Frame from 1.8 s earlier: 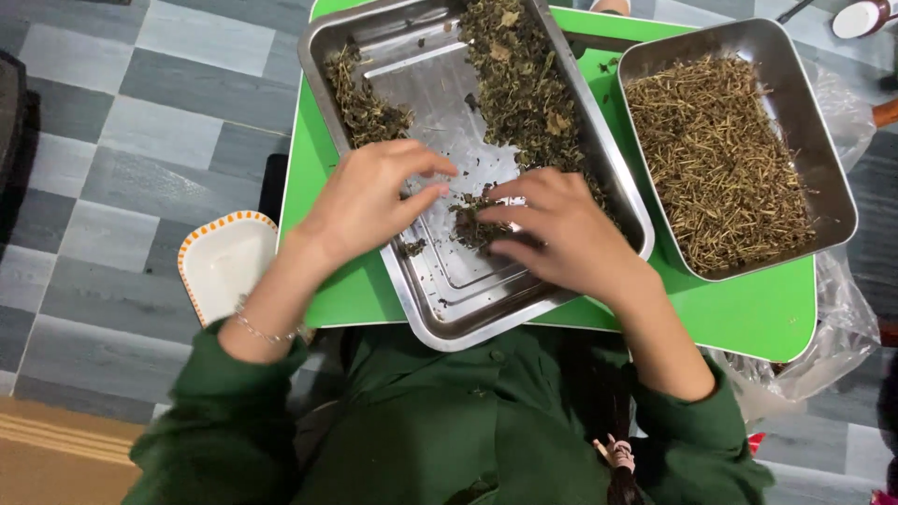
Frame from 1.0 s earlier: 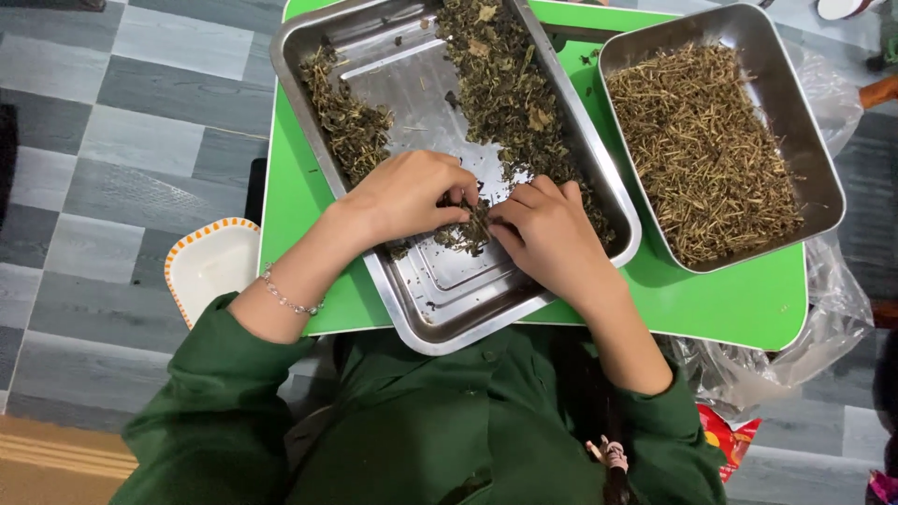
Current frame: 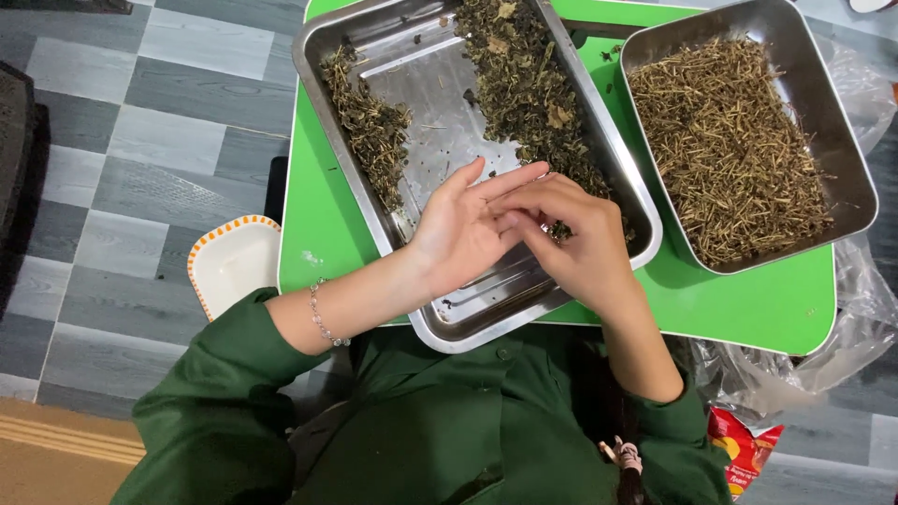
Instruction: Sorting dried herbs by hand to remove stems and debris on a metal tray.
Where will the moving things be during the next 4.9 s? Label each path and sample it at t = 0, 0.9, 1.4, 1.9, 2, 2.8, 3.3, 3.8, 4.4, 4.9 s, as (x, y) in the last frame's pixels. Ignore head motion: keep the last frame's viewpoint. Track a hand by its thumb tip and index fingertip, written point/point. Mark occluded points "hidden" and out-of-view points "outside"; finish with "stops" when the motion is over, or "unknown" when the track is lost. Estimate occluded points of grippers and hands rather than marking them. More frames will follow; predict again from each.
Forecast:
small bunch of dried herb stems: hidden (448, 166) (455, 173) (464, 183) (472, 187) (471, 182) (465, 179) (460, 175) (469, 187) (478, 192)
left hand: (483, 161)/(541, 169) (430, 121)/(490, 116) (436, 126)/(496, 122) (446, 138)/(511, 143) (454, 141)/(518, 151) (469, 149)/(511, 132) (467, 149)/(519, 157) (438, 134)/(496, 127) (447, 141)/(509, 145) (463, 147)/(514, 160)
right hand: (502, 216)/(493, 208) (517, 238)/(513, 220) (514, 229)/(511, 223) (512, 217)/(512, 207) (498, 200)/(493, 187) (508, 255)/(509, 251) (483, 210)/(471, 196) (475, 250)/(484, 246) (511, 202)/(514, 201) (494, 177)/(493, 182)

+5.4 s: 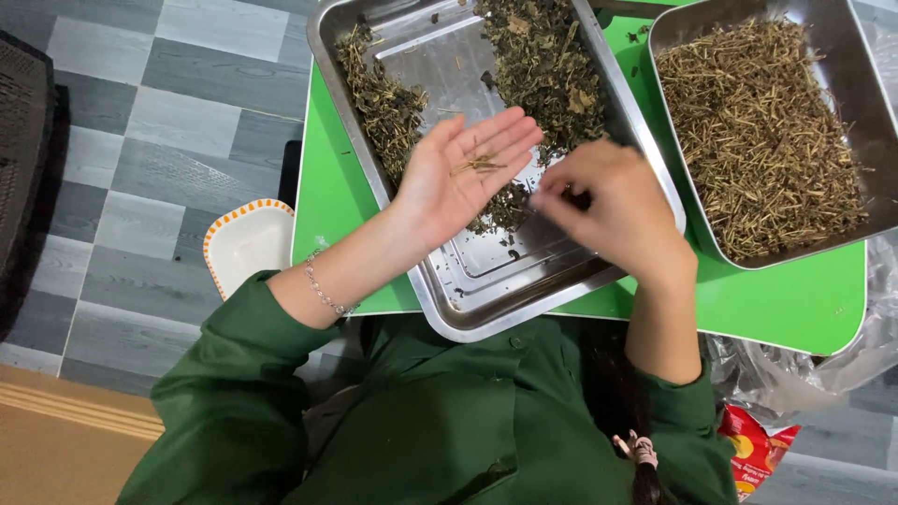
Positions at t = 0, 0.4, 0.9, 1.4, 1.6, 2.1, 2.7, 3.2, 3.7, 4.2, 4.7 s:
small bunch of dried herb stems: (483, 164) (480, 161) (480, 163) (497, 181) (496, 183) (478, 163) (482, 166) (498, 189) (496, 191) (501, 188) (476, 154)
left hand: (461, 118)/(519, 115) (458, 116)/(514, 111) (459, 118)/(514, 113) (478, 133)/(533, 141) (483, 136)/(540, 144) (457, 119)/(515, 113) (459, 121)/(517, 117) (488, 142)/(542, 152) (489, 144)/(537, 155) (491, 142)/(542, 151) (459, 108)/(513, 104)
right hand: (534, 199)/(535, 188) (525, 225)/(526, 213) (527, 220)/(531, 218) (517, 175)/(510, 174) (554, 155)/(533, 143) (539, 201)/(538, 200) (531, 206)/(534, 199) (520, 191)/(515, 181) (531, 181)/(511, 186) (548, 181)/(548, 165) (534, 206)/(530, 188)

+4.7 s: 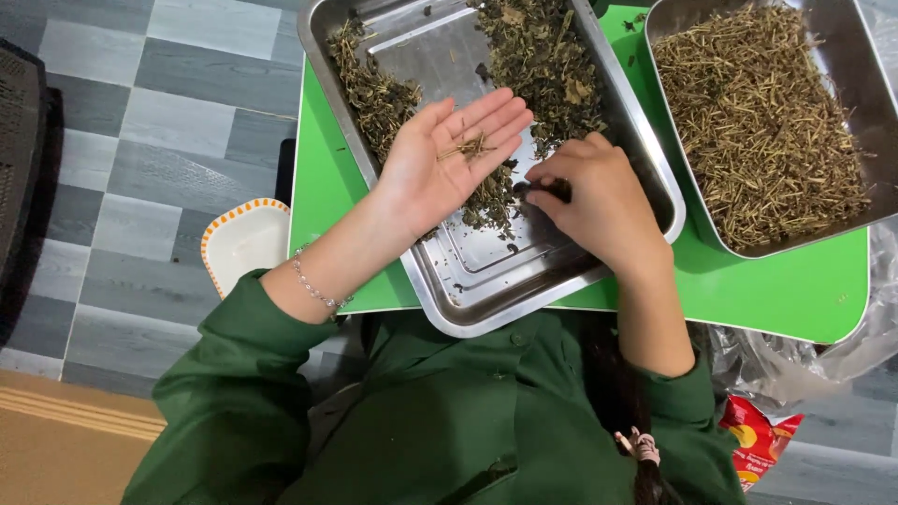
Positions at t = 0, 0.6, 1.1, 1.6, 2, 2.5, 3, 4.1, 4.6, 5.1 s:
small bunch of dried herb stems: (471, 147) (472, 152) (486, 168) (469, 145) (492, 173) (453, 132) (453, 132) (480, 162) (454, 136) (457, 140)
left hand: (453, 100)/(508, 96) (451, 104)/(506, 103) (470, 120)/(529, 124) (448, 102)/(502, 96) (481, 124)/(532, 133) (428, 88)/(483, 76) (427, 86)/(484, 78) (458, 118)/(503, 123) (431, 91)/(486, 83) (436, 95)/(489, 88)
right hand: (531, 199)/(527, 181) (541, 183)/(538, 190) (549, 147)/(536, 143) (522, 213)/(527, 217) (517, 173)/(513, 169) (483, 180)/(489, 169) (481, 191)/(485, 171) (498, 132)/(480, 123) (490, 201)/(484, 198) (497, 202)/(503, 203)

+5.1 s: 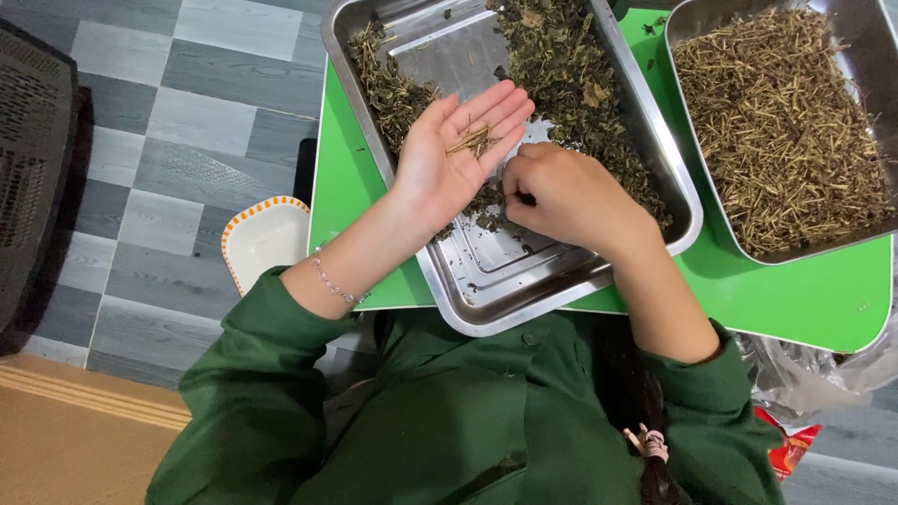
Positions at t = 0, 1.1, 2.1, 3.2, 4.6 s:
small bunch of dried herb stems: (476, 140) (479, 141) (476, 135) (464, 124) (468, 131)
left hand: (456, 96)/(509, 90) (456, 96)/(511, 91) (455, 90)/(509, 83) (436, 82)/(490, 70) (443, 89)/(500, 78)
right hand: (513, 202)/(519, 204) (525, 186)/(523, 194) (535, 191)/(533, 198) (534, 164)/(526, 171) (550, 162)/(547, 167)

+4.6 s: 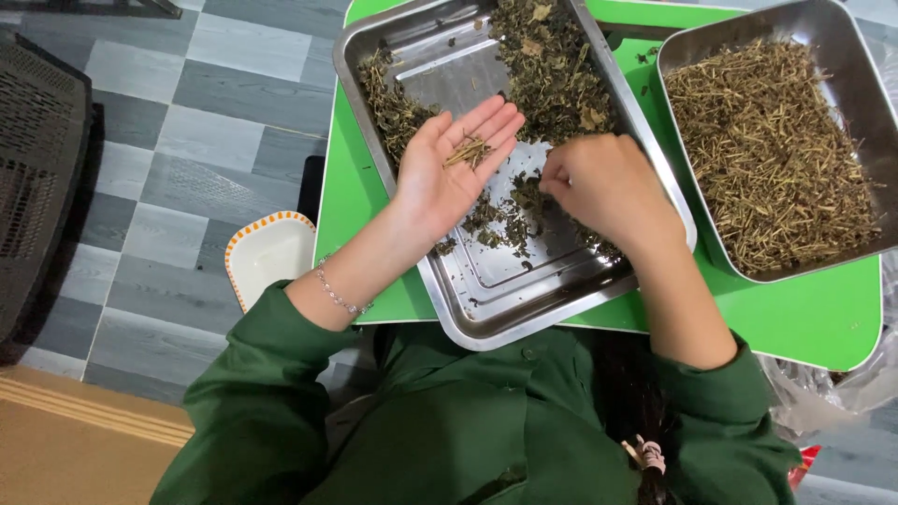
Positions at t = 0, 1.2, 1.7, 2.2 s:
small bunch of dried herb stems: (470, 151) (484, 166) stops
left hand: (447, 112)/(501, 103) (464, 125)/(519, 122) (465, 123)/(517, 118) (469, 120)/(519, 117)
right hand: (548, 182)/(545, 187) (537, 142)/(528, 133) (523, 158)/(522, 150) (516, 165)/(510, 152)

